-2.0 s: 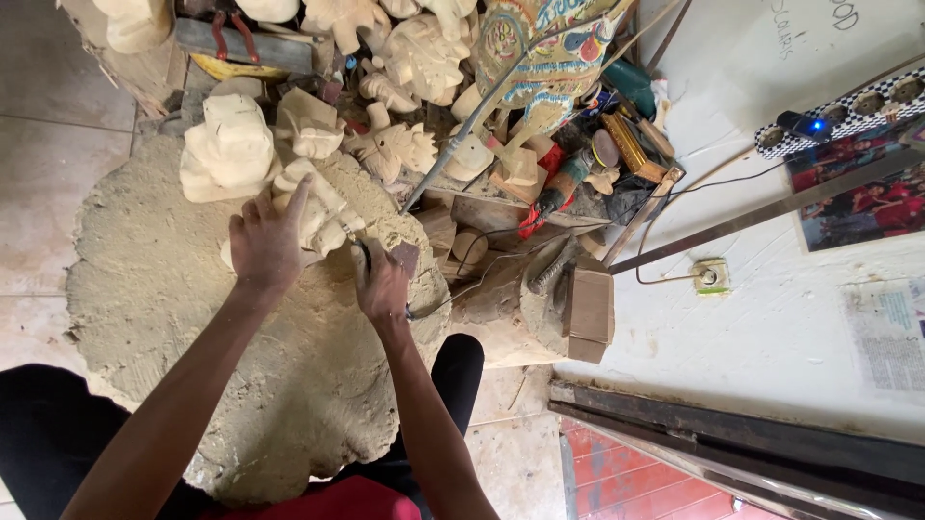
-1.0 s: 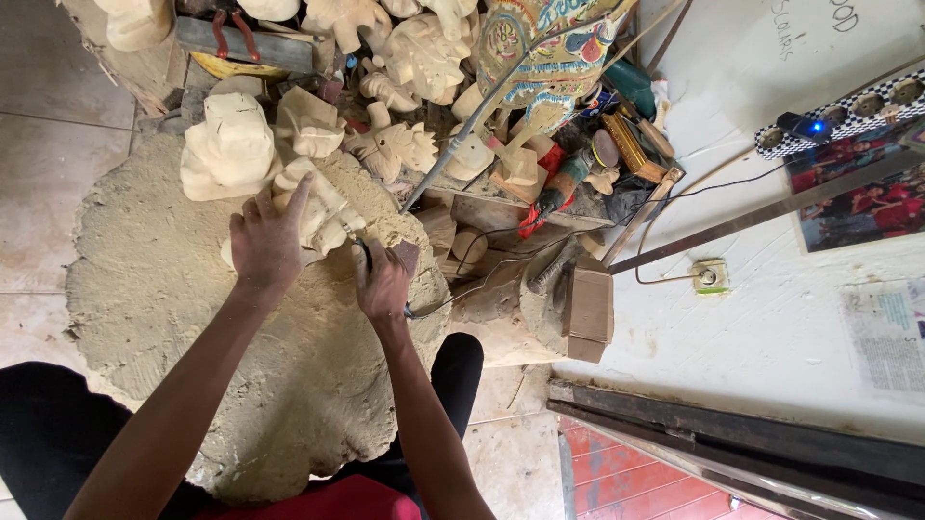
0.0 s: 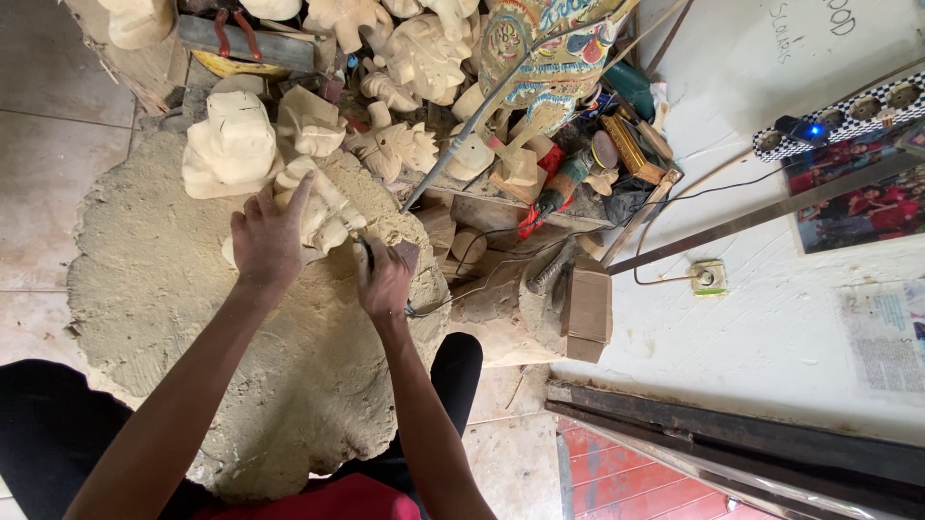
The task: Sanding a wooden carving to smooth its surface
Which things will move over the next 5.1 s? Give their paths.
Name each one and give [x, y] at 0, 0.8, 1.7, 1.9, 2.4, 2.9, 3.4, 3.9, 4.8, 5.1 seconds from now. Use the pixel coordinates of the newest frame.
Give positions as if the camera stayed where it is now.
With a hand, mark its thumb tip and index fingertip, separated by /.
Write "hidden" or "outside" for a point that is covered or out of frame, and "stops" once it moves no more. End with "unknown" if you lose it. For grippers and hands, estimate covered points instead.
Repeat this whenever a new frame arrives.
left hand: [294, 236]/[308, 175] [285, 228]/[309, 173] [294, 236]/[308, 175] [327, 260]/[309, 173] [327, 253]/[305, 165] [325, 253]/[316, 166] [322, 262]/[329, 172] [318, 261]/[326, 174] [287, 216]/[320, 171] [290, 222]/[322, 171]
right hand: [354, 246]/[357, 245] [367, 240]/[371, 236] [353, 250]/[360, 239] [347, 258]/[357, 253] [350, 252]/[364, 252] [348, 246]/[363, 250] [345, 255]/[355, 250] [344, 257]/[357, 256] [336, 266]/[355, 268] [340, 255]/[353, 255]

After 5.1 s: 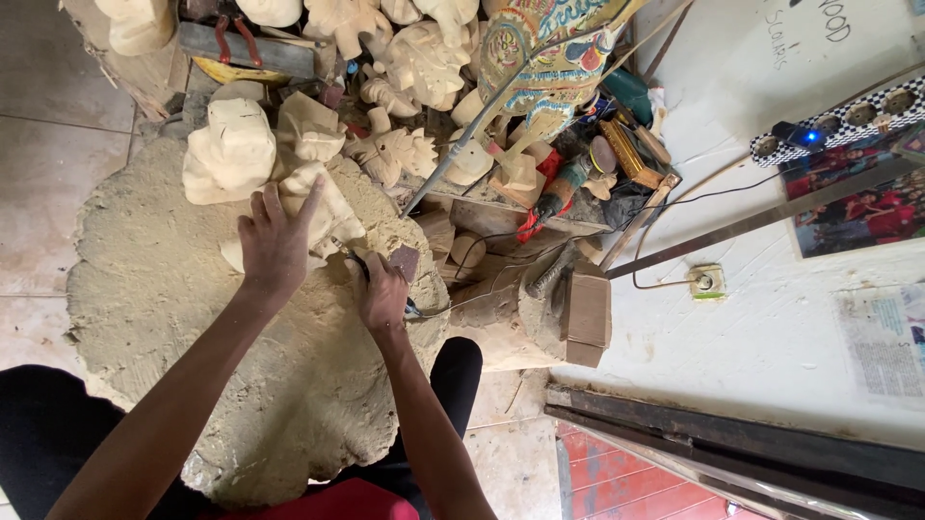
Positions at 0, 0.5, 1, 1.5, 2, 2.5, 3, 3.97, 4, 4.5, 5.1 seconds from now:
corded rotary sanding tool: [363, 269] [359, 269] [355, 272] [374, 258] [367, 265] [369, 262] [366, 269] [373, 260] [373, 260] [366, 272] [382, 257]
left hand: [290, 228]/[322, 177] [290, 220]/[323, 177] [288, 223]/[319, 177] [288, 214]/[325, 177] [290, 229]/[320, 179] [318, 262]/[315, 182] [309, 255]/[323, 185] [306, 256]/[335, 194] stops
right hand: [340, 260]/[353, 260] [335, 261]/[352, 272] [333, 265]/[347, 275] [355, 249]/[367, 248] [345, 257]/[363, 263] [346, 255]/[363, 261] [346, 259]/[360, 266] [354, 250]/[365, 252] [354, 250]/[365, 252] [344, 265]/[360, 277] [369, 251]/[378, 244]

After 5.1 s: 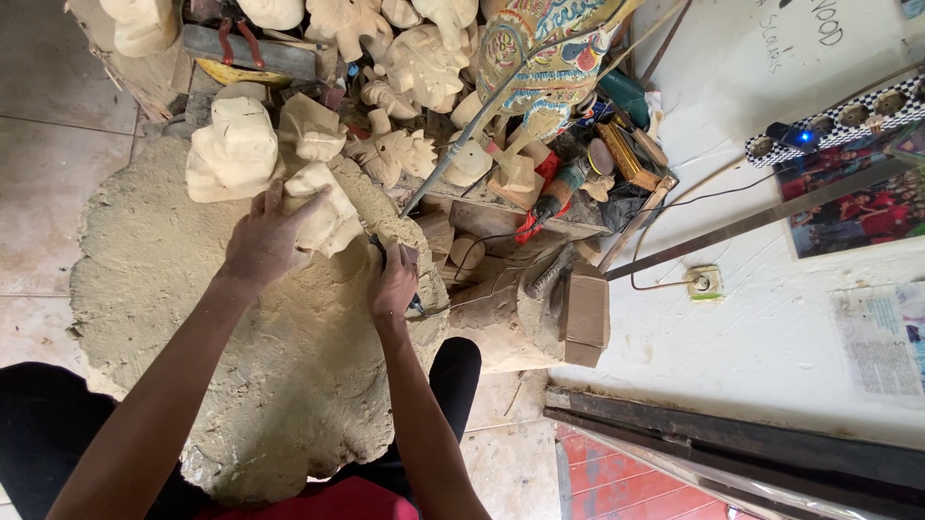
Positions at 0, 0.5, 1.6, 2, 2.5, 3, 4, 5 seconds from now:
corded rotary sanding tool: [382, 256] [374, 262] [384, 254] [376, 262] [375, 263] [376, 262] [381, 257] [370, 270]
left hand: [308, 253]/[329, 189] [310, 252]/[327, 186] [305, 255]/[327, 191] [305, 254]/[325, 190] [307, 254]/[331, 188] [307, 253]/[334, 184] [305, 254]/[325, 178] [308, 254]/[312, 175]
right hand: [369, 250]/[378, 243] [350, 252]/[367, 265] [371, 244]/[383, 250] [358, 251]/[376, 267] [348, 253]/[369, 265] [351, 251]/[371, 264] [364, 245]/[379, 257] [351, 263]/[364, 268]

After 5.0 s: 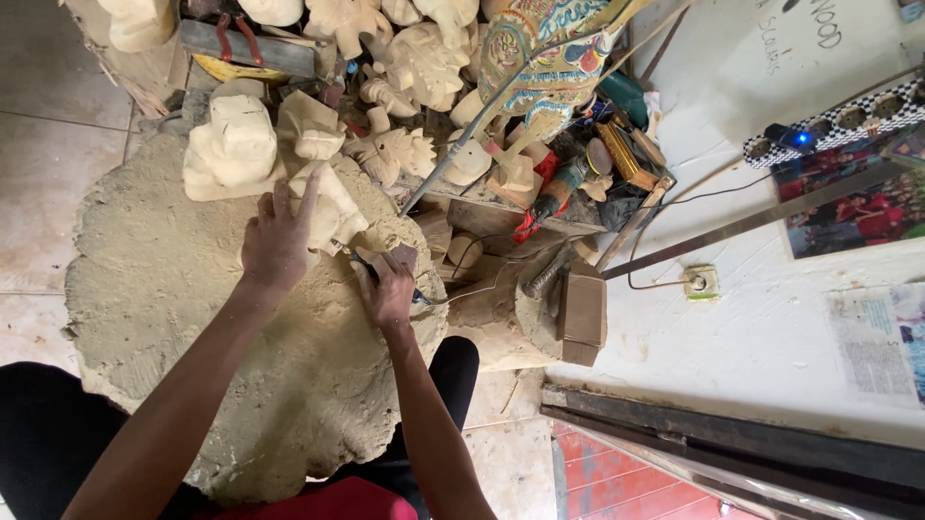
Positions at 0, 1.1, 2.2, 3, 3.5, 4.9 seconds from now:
corded rotary sanding tool: [370, 270] [373, 270] [371, 271] [382, 258] [392, 260] [381, 271]
left hand: [307, 253]/[313, 173] [306, 250]/[318, 171] [307, 249]/[311, 170] [286, 266]/[275, 214] [326, 228]/[301, 177] [350, 214]/[320, 170]
right hand: [352, 262]/[364, 268] [356, 265]/[361, 258] [347, 266]/[368, 276] [360, 250]/[380, 266] [379, 255]/[384, 245] [369, 262]/[371, 250]

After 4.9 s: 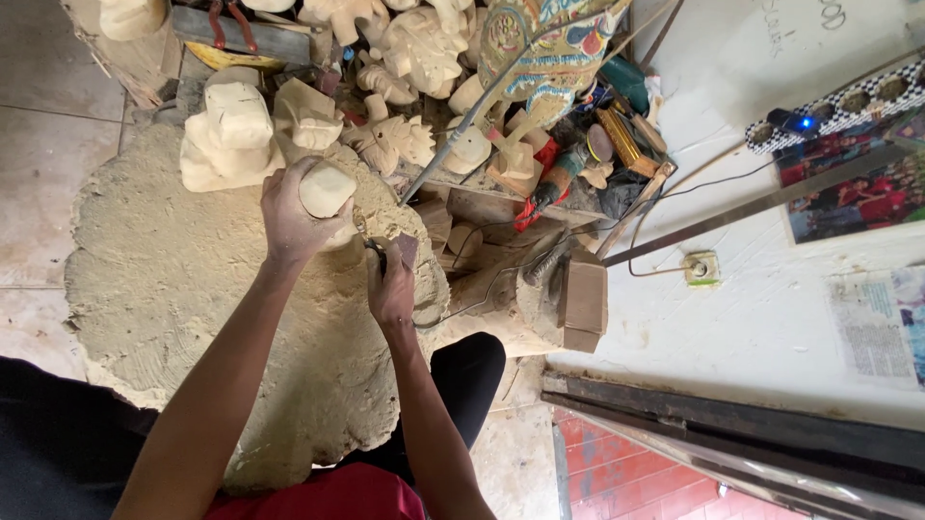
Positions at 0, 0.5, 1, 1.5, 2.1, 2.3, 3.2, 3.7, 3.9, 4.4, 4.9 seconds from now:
right hand: [369, 251]/[371, 239] [365, 254]/[366, 244] [363, 255]/[367, 251] [360, 254]/[367, 253] [359, 258]/[362, 251] [362, 257]/[365, 249] [361, 258]/[366, 252] [356, 258]/[366, 261] [361, 251]/[367, 257] [363, 246]/[364, 242] [367, 246]/[371, 239]

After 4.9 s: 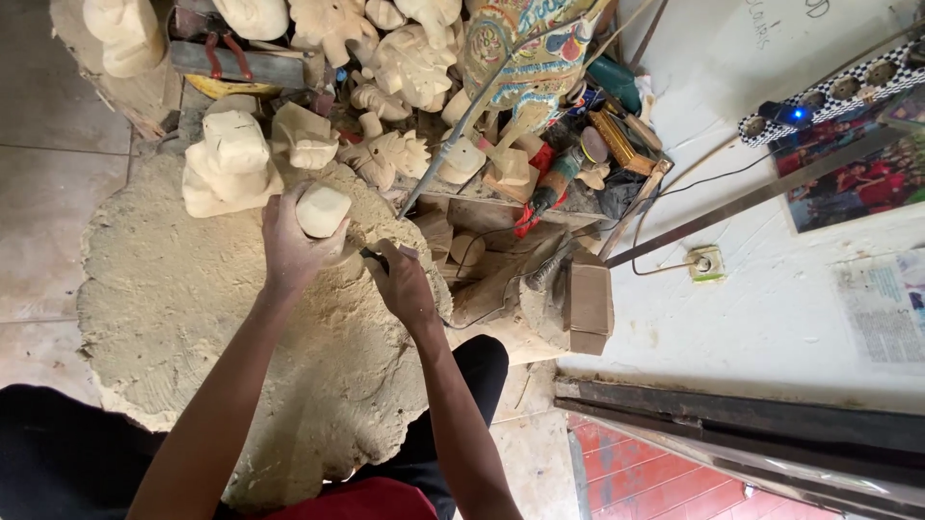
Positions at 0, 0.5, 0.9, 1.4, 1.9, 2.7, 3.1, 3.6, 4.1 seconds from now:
corded rotary sanding tool: [380, 260] [381, 259] [384, 260] [382, 266] [369, 269] [369, 269] [366, 270] [375, 271] [363, 274]
right hand: [364, 261]/[368, 254] [363, 262]/[367, 254] [365, 264]/[369, 254] [367, 264]/[370, 253] [358, 267]/[358, 266] [361, 264]/[359, 264] [355, 267]/[354, 266] [364, 265]/[363, 262] [350, 271]/[352, 270]

